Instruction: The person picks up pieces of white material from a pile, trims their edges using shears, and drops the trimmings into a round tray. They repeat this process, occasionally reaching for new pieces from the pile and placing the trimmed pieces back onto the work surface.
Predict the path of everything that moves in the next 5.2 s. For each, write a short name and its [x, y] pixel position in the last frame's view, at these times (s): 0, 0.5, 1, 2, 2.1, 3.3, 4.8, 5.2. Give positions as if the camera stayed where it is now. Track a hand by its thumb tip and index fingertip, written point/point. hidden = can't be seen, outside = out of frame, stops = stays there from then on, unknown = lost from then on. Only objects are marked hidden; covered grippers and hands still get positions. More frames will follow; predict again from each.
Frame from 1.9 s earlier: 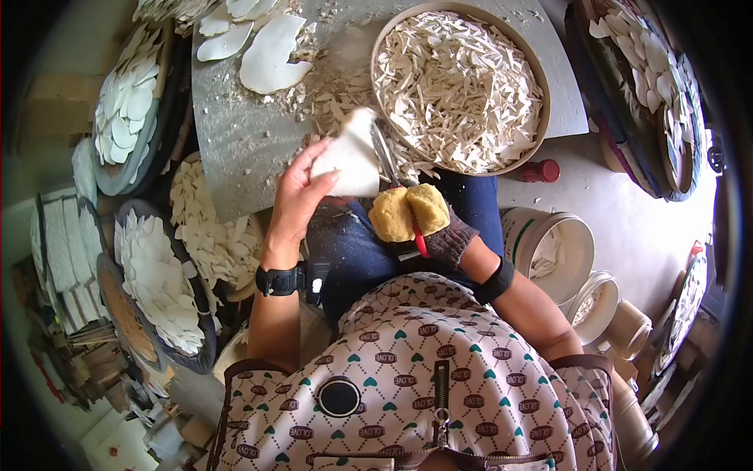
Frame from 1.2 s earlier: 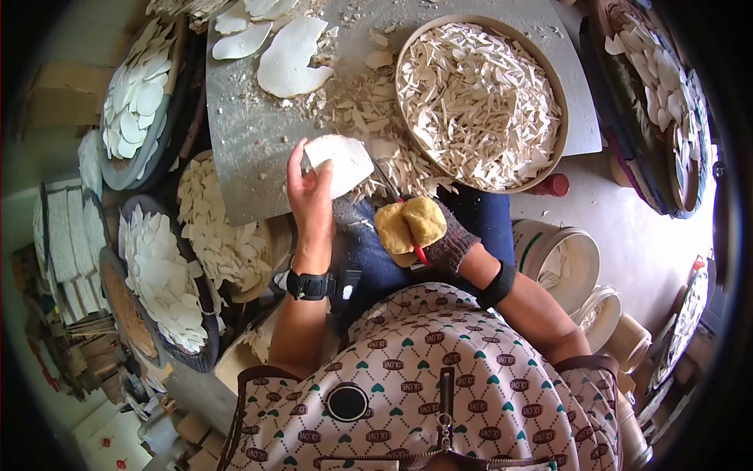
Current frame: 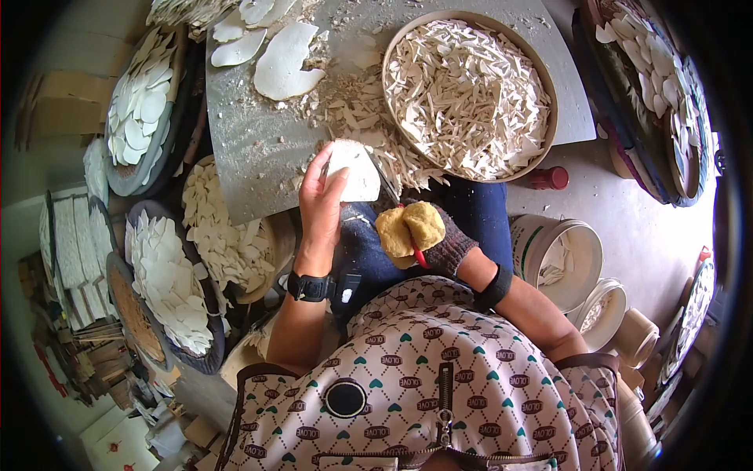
shears with yellow padded handles: [400, 210] [404, 206] [411, 214] [422, 225] [435, 243] [413, 265] [409, 210] [402, 213]
small white slice: [354, 171] [357, 181] [346, 188] [373, 207] [373, 213] hidden hidden hidden
left hand: [346, 169]/[338, 146] [349, 179]/[346, 160] [338, 181]/[346, 169] [366, 200]/[368, 173] [367, 208]/[366, 166] [330, 179]/[333, 170] [367, 166]/[356, 157] [361, 169]/[358, 160]
right hand: [392, 246]/[385, 228] [397, 236]/[387, 221] [409, 245]/[402, 229] [418, 250]/[414, 242] [427, 272]/[428, 259] [413, 280]/[411, 267] [399, 241]/[394, 223] [394, 244]/[391, 226]

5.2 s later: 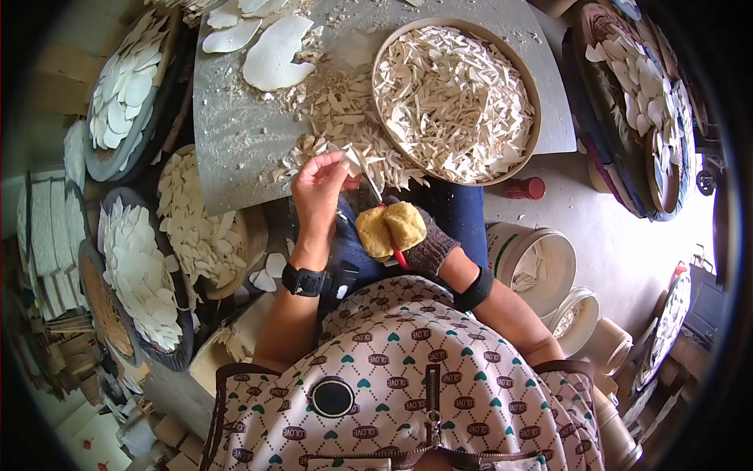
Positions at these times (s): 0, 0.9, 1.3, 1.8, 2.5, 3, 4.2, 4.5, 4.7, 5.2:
shears with yellow padded handles: [382, 211] [383, 236] [398, 232] [397, 236] [402, 231] [402, 231] [391, 244] [393, 245] [392, 244] [406, 235]
large notched white slice: [275, 54] [275, 54] [275, 54] [275, 54] [275, 54] [275, 54] [278, 51] [282, 53] [279, 55] [292, 101]
left hand: [345, 163]/[342, 155] [302, 74]/[305, 68] [348, 56]/[351, 51] [346, 55]/[353, 50] outside [323, 27]/[320, 26] [270, 71]/[250, 72] [272, 66]/[245, 50] [251, 58]/[256, 51] [241, 115]/[249, 106]
right hand: [373, 241]/[370, 223] [390, 235]/[382, 232] [401, 228]/[394, 230] [401, 239]/[394, 237] [409, 222]/[400, 229] [407, 227]/[400, 229] [389, 256]/[385, 246] [391, 256]/[388, 242] [391, 257]/[386, 244] [411, 232]/[402, 232]

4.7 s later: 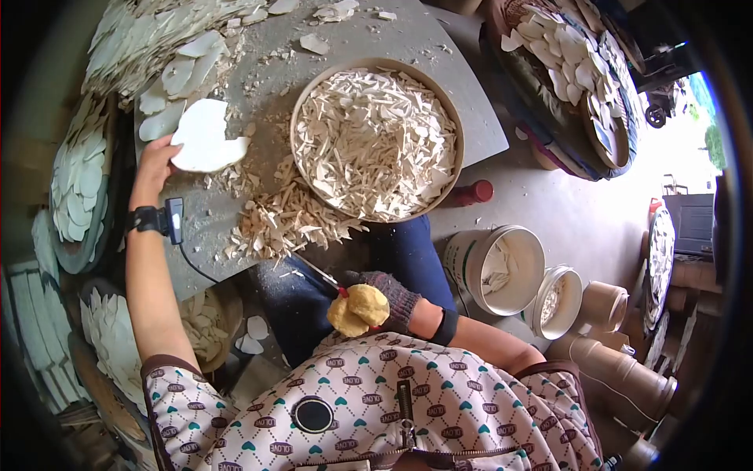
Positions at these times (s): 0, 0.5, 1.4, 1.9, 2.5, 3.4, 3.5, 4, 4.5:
shears with yellow padded handles: [345, 293] [355, 283] [414, 294] [410, 292] [406, 294] stops
large notched white slice: [206, 138] [221, 189] [250, 188] stops
left hand: [182, 145]/[186, 136] [183, 208]/[188, 198] [379, 180]/[374, 181] [365, 135]/[363, 130] [389, 142]/[386, 133] [308, 147]/[312, 144] [304, 145]/[311, 139] [310, 150]/[323, 146] [349, 177]/[352, 174]
right hand: [347, 305]/[340, 294] [358, 278]/[351, 280] [414, 274]/[404, 285] [406, 284]/[396, 288] [406, 277]/[396, 283] [401, 278]/[391, 283] [403, 276]/[394, 282] [403, 272]/[394, 281] [401, 278]/[393, 283]

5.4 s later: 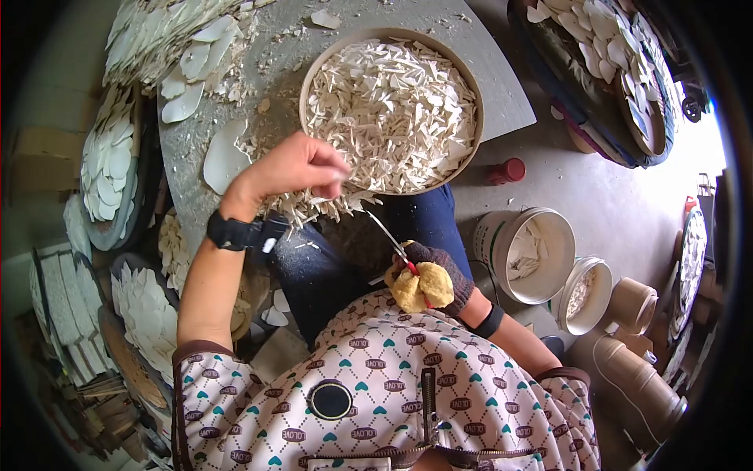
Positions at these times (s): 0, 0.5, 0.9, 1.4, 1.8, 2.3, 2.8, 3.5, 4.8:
left hand: [343, 170]/[350, 167] [338, 120]/[333, 120] [340, 103]/[340, 104] [338, 78]/[336, 81] [350, 77]/[347, 78] [337, 86]/[331, 88] [345, 179]/[341, 179] [392, 157]/[400, 140] [358, 119]/[353, 116]
right hand: [412, 247]/[400, 261] [412, 247]/[400, 259] [408, 255]/[397, 264] [410, 254]/[400, 258] [411, 251]/[404, 256] [412, 250]/[404, 256] [412, 248]/[405, 256] [406, 269]/[398, 268] [408, 268]/[398, 273]

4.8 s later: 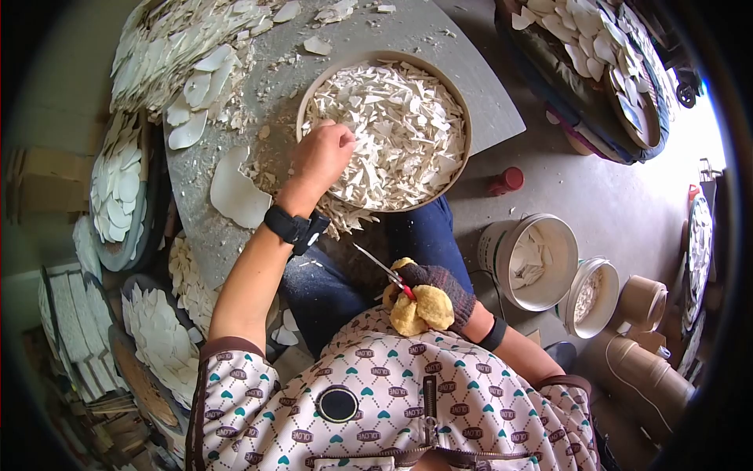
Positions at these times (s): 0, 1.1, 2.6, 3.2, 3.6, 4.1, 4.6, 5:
shears with yellow padded handles: [407, 291] [382, 251] [349, 317] [362, 281] [366, 226] [388, 231] [386, 229] [387, 224]
large notched white slice: [238, 190] [238, 190] [240, 188] [228, 182] [294, 167] [316, 159] [325, 161] [335, 171]
left hand: [350, 142]/[346, 139] [327, 234]/[331, 230] [242, 204]/[226, 211] [220, 203]/[217, 196] [291, 200]/[247, 182] [322, 183]/[276, 160] [331, 187]/[285, 151] [338, 199]/[294, 159]
right hand: [404, 280]/[396, 285] [380, 263]/[375, 257] [353, 322]/[347, 308] [362, 282]/[357, 279] [373, 235]/[361, 223] [377, 254]/[370, 241] [377, 251]/[372, 236] [378, 249]/[373, 236]

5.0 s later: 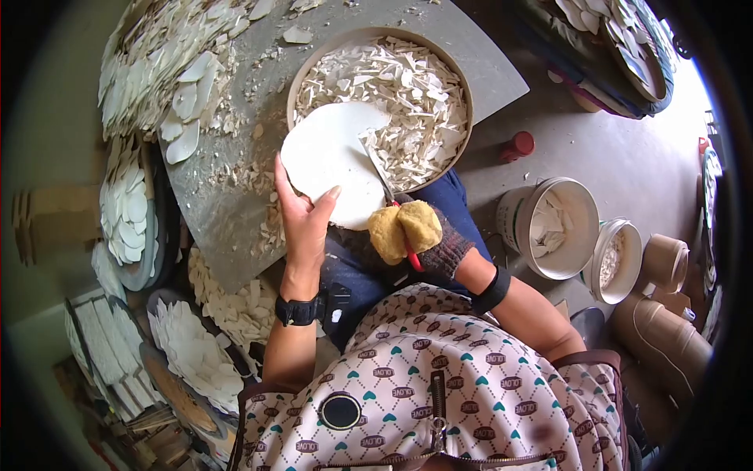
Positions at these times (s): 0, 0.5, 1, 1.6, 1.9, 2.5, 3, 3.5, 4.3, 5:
shears with yellow padded handles: [394, 208] [398, 207] [354, 230] [344, 242] [347, 242] [351, 234] [355, 226] [357, 233] [378, 223] [395, 213]
large notched white slice: [331, 160] [307, 186] [274, 234] [266, 243] [268, 240] [274, 227] [281, 219] [279, 215] [309, 208] [315, 186]
left hand: [336, 190]/[286, 155] [312, 221]/[273, 183] [282, 271]/[241, 246] [270, 277]/[234, 244] [270, 275]/[237, 241] [265, 270]/[234, 240] [266, 262]/[243, 240] [261, 248]/[236, 238] [279, 229]/[258, 203] [289, 204]/[265, 172]
right hand: [388, 235]/[381, 222] [389, 232]/[386, 215] [350, 265]/[341, 247] [344, 275]/[336, 260] [346, 277]/[341, 261] [350, 262]/[343, 253] [353, 257]/[346, 245] [357, 273]/[350, 253] [376, 258]/[371, 240] [390, 240]/[383, 229]

